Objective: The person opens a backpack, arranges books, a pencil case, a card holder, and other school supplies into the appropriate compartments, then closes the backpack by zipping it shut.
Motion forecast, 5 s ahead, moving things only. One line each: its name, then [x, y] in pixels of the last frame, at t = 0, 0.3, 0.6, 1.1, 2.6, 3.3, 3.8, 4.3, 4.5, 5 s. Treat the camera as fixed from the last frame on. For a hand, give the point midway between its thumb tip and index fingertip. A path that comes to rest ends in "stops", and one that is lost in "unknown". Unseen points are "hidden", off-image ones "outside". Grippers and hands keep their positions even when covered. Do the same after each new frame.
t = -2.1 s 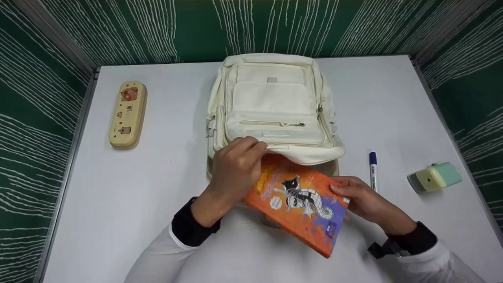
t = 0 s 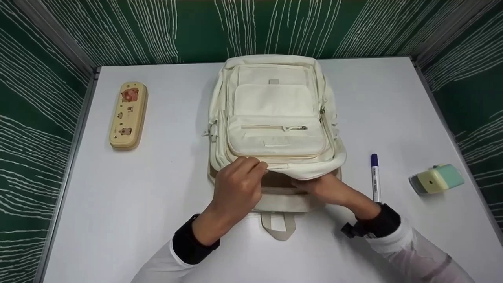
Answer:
left hand: [274, 165] [268, 174] [269, 184] [266, 194] [217, 165] [211, 142] [254, 186] [240, 182] [235, 177] [229, 167]
right hand: [300, 171] [310, 198] [333, 181] [347, 118] [337, 141] [331, 156] [329, 162] [321, 175] [318, 175] [326, 172]

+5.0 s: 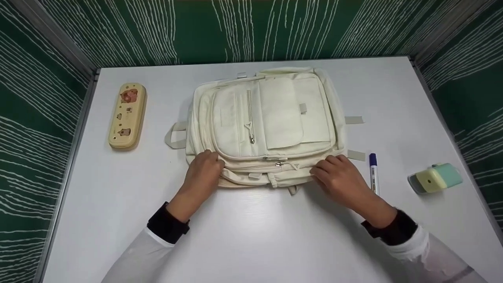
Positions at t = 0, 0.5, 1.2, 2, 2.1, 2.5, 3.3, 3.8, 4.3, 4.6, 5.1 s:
left hand: [228, 168] [271, 195] [281, 188] [275, 195] [271, 194] [259, 194] [220, 189] [205, 174] [225, 193] [239, 201] [266, 210]
right hand: [324, 172] [324, 170] [326, 167] [325, 168] [325, 168] [328, 168] [330, 167] [336, 163] [346, 147] [347, 141] [346, 127]

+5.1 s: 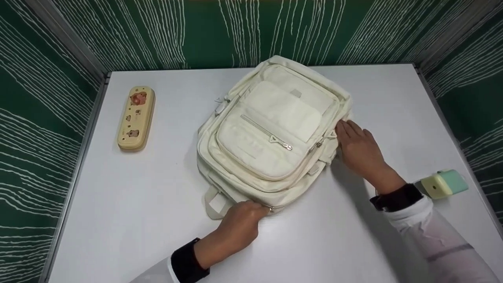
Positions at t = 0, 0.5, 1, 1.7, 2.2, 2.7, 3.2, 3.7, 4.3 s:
left hand: [270, 213] [279, 210] [277, 211] [249, 194] [234, 180] [215, 170] [208, 165] [217, 189] [232, 202]
right hand: [350, 133] [311, 175] [292, 198] [304, 198] [309, 198] [315, 199] [324, 196] [340, 186] [349, 175]

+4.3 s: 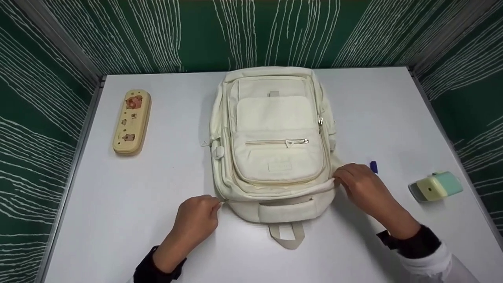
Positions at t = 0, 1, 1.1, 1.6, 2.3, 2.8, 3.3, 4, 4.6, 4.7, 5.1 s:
left hand: [229, 206] [225, 195] [223, 192] [209, 180] [208, 153] [237, 159] [275, 199] [271, 203] stops
right hand: [346, 178] [291, 201] [291, 201] [291, 202] [293, 200] [288, 200] [289, 199] [333, 136] [331, 115] [331, 115] [338, 116]

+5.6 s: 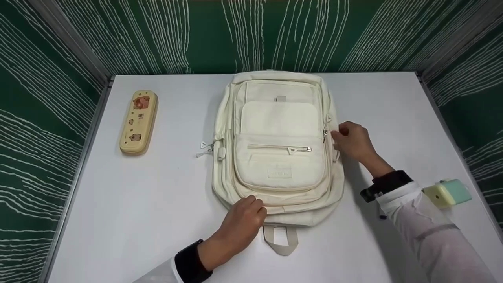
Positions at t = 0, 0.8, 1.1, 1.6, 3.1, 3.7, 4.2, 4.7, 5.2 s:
left hand: [270, 210] [266, 210] [265, 210] [265, 210] [224, 171] [265, 206] [245, 206] [234, 192] [231, 182]
right hand: [343, 130] [345, 134] [344, 135] [345, 136] [338, 175] [328, 189] [321, 197] [344, 176] [337, 180]

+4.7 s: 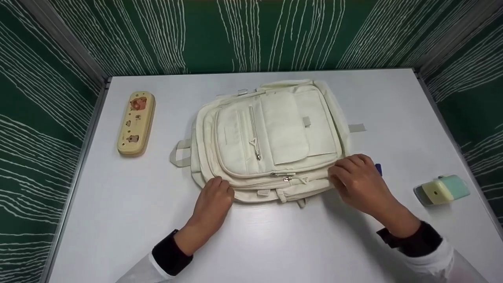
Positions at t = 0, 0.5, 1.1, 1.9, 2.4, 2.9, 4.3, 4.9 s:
left hand: [233, 192] [230, 182] [296, 188] [299, 194] [271, 184] [235, 181] [224, 189] [250, 207]
right hand: [342, 174] [335, 178] [334, 180] [334, 179] [335, 178] [336, 177] [353, 153] [357, 137]

